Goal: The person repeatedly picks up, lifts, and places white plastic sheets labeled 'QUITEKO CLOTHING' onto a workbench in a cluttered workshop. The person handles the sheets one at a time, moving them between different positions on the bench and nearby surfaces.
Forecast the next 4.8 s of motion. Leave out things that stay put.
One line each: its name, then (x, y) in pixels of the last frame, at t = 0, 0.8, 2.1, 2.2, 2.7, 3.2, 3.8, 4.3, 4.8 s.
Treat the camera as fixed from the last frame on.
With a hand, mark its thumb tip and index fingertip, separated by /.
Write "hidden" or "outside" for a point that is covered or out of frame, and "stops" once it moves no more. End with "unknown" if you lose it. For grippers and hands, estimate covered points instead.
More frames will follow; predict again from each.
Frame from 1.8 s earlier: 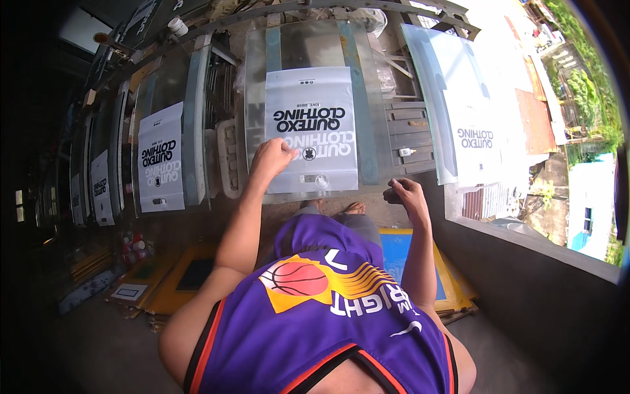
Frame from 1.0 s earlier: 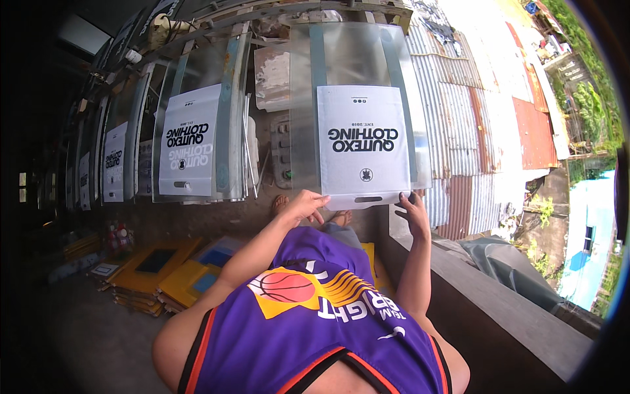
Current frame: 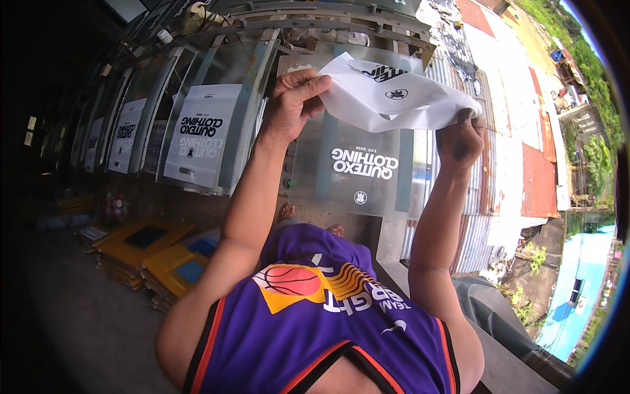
white printed plastic bag: (392, 97) (339, 157) (129, 239) (129, 246) (146, 227) (150, 215) (153, 213) (108, 219) (89, 254)
white printed plastic bag: (201, 133) (201, 133) (201, 133) (201, 133) (201, 133) (200, 131) (194, 132) (126, 148) (86, 192)
left hand: (322, 82)/(321, 90) (295, 188)/(294, 186) (120, 253)/(121, 237) (124, 254)/(125, 240) (149, 216)/(154, 208) (152, 204)/(157, 198) (156, 201)/(160, 193) (114, 221)/(117, 211) (103, 259)/(105, 251)
right hand: (462, 116)/(453, 108) (375, 200)/(372, 201) (241, 177)/(241, 176) (230, 173)/(232, 172) (222, 166)/(226, 168) (221, 159)/(232, 160) (216, 158)/(218, 159) (127, 146)/(125, 143) (85, 189)/(84, 188)

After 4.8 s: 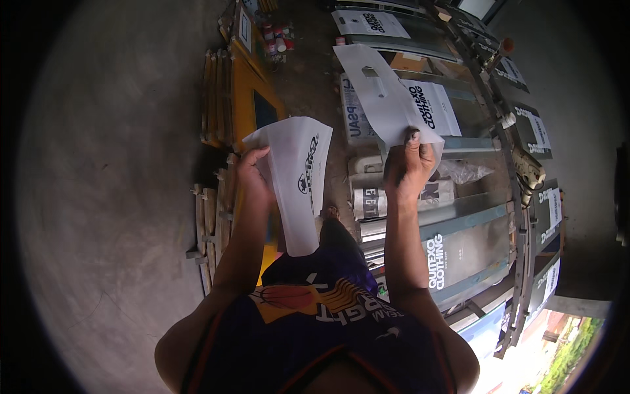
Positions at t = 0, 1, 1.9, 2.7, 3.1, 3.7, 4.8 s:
white printed plastic bag: (297, 177) (267, 24) outside outside outside outside outside
white printed plastic bag: (386, 103) outside outside outside outside outside outside
left hand: (262, 147)/(273, 138) (245, 15)/(252, 13) outside outside outside outside outside
right hand: (414, 136)/(408, 123) outside outside outside outside outside outside

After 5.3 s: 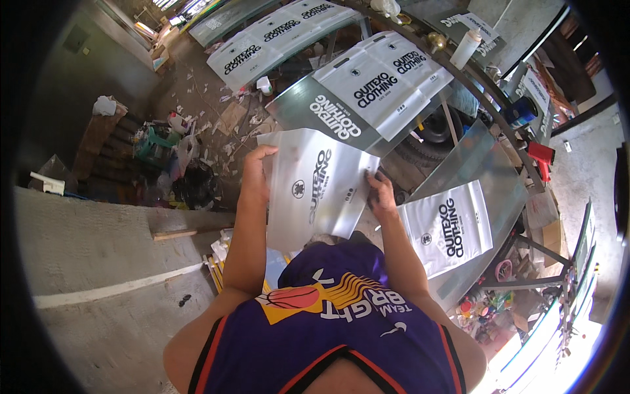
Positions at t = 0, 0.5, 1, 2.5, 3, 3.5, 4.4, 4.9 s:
white printed plastic bag: (315, 187) (320, 142) (327, 135) stops
white printed plastic bag: (446, 229) (446, 229) (446, 229) (445, 229) (462, 233) (477, 262) (519, 280) (531, 227)
left hand: (273, 149)/(286, 144) (292, 95)/(297, 93) (312, 93)/(311, 93) (415, 251)/(414, 249) (446, 272)/(448, 258) (468, 286)/(481, 265) (510, 271)/(514, 252) (506, 217)/(504, 201)
right hand: (369, 176)/(364, 167) (379, 157)/(379, 158) (379, 157)/(386, 159) (446, 280)/(448, 276) (473, 275)/(468, 270) (488, 279)/(487, 269) (520, 302)/(526, 292) (533, 262)/(537, 254)

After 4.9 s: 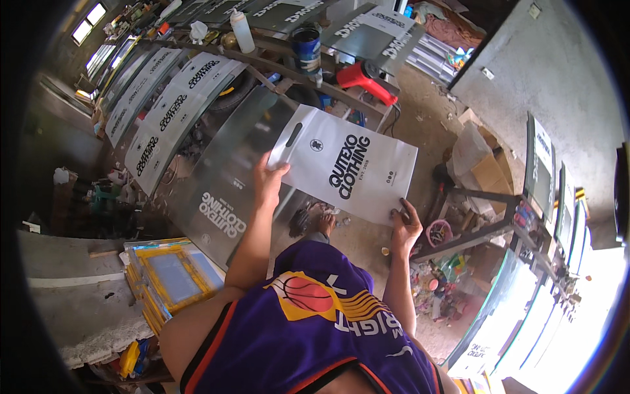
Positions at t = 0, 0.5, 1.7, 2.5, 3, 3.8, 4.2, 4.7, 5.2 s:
white printed plastic bag: (345, 165) (302, 108) (327, 102) hidden hidden hidden hidden hidden hidden
left hand: (289, 167)/(282, 151) (256, 114)/(249, 108) (410, 126)/(410, 120) (474, 83)/(474, 82) (501, 70)/(502, 70) (540, 94)/(540, 96) (563, 132)/(563, 134) (581, 172)/(581, 173) (593, 210)/(592, 211)
right hand: (397, 213)/(402, 200) (358, 167)/(368, 157) (451, 163)/(456, 160) (497, 110)/(497, 109) (510, 95)/(510, 96) (544, 116)/(543, 119) (563, 152)/(563, 154) (583, 190)/(582, 192) (591, 224)/(590, 226)

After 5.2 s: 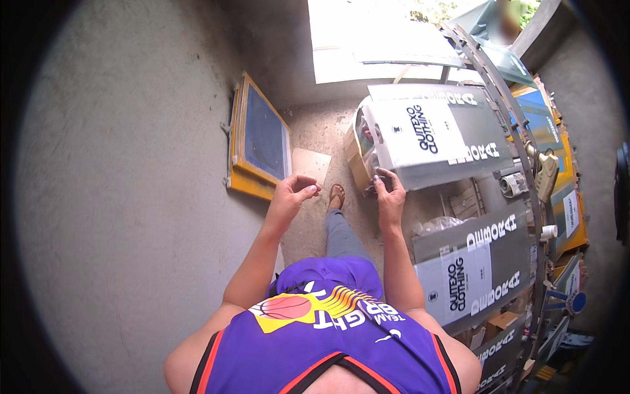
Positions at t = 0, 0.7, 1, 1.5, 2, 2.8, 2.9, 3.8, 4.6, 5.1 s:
white printed plastic bag: hidden (370, 30) (371, 39) (369, 31) outside (367, 28) (373, 31) stops
white printed plastic bag: (418, 130) (418, 130) (418, 130) (418, 130) (418, 130) (418, 130) (418, 130) (415, 131) (451, 98) (418, 127)
left hand: (315, 187)/(316, 183) (339, 40)/(340, 41) (338, 41)/(337, 45) (346, 33)/(341, 36) outside (339, 33)/(340, 33) (342, 37)/(344, 36) (373, 115)/(366, 119) (424, 66)/(419, 74) (379, 110)/(378, 108)
right hand: (378, 176)/(377, 168) (361, 59)/(359, 64) (345, 68)/(343, 77) (359, 61)/(358, 62) (406, 10)/(406, 10) (351, 68)/(347, 72) (352, 74)/(348, 78) (386, 182)/(383, 183) (469, 145)/(467, 145) (390, 189)/(382, 192)

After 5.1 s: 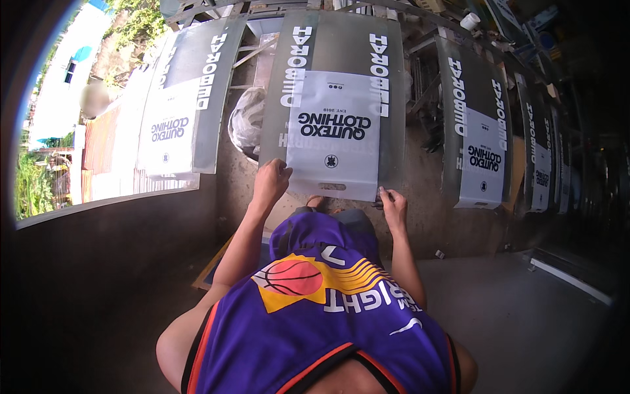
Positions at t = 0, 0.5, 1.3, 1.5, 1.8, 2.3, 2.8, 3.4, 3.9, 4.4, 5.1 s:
white printed plastic bag: (334, 135) (348, 128) stops
white printed plastic bag: (483, 161) (483, 161) (503, 150) (526, 136) (526, 145) (499, 155) (480, 163) (490, 163) stops
white printed plastic bag: (540, 178) (540, 178) (540, 178) (540, 178) (540, 178) (540, 178) (540, 178) (540, 178) (540, 181) (579, 165) (540, 182)
left hand: (291, 170)/(286, 168) (419, 194)/(414, 191) (488, 148)/(486, 157) (518, 121)/(515, 130) (509, 134)/(506, 141) (469, 178)/(465, 183) (450, 193)/(439, 197) (517, 205)/(512, 203) (521, 202)/(518, 207) (579, 168)/(577, 173) (521, 206)/(516, 204)
right hand: (383, 188)/(380, 195) (463, 202)/(460, 205) (522, 158)/(521, 161) (550, 138)/(549, 139) (548, 152)/(545, 154) (513, 186)/(513, 191) (491, 200)/(488, 208) (534, 209)/(531, 209) (537, 205)/(535, 207) (592, 176)/(590, 177) (537, 208)/(535, 209)

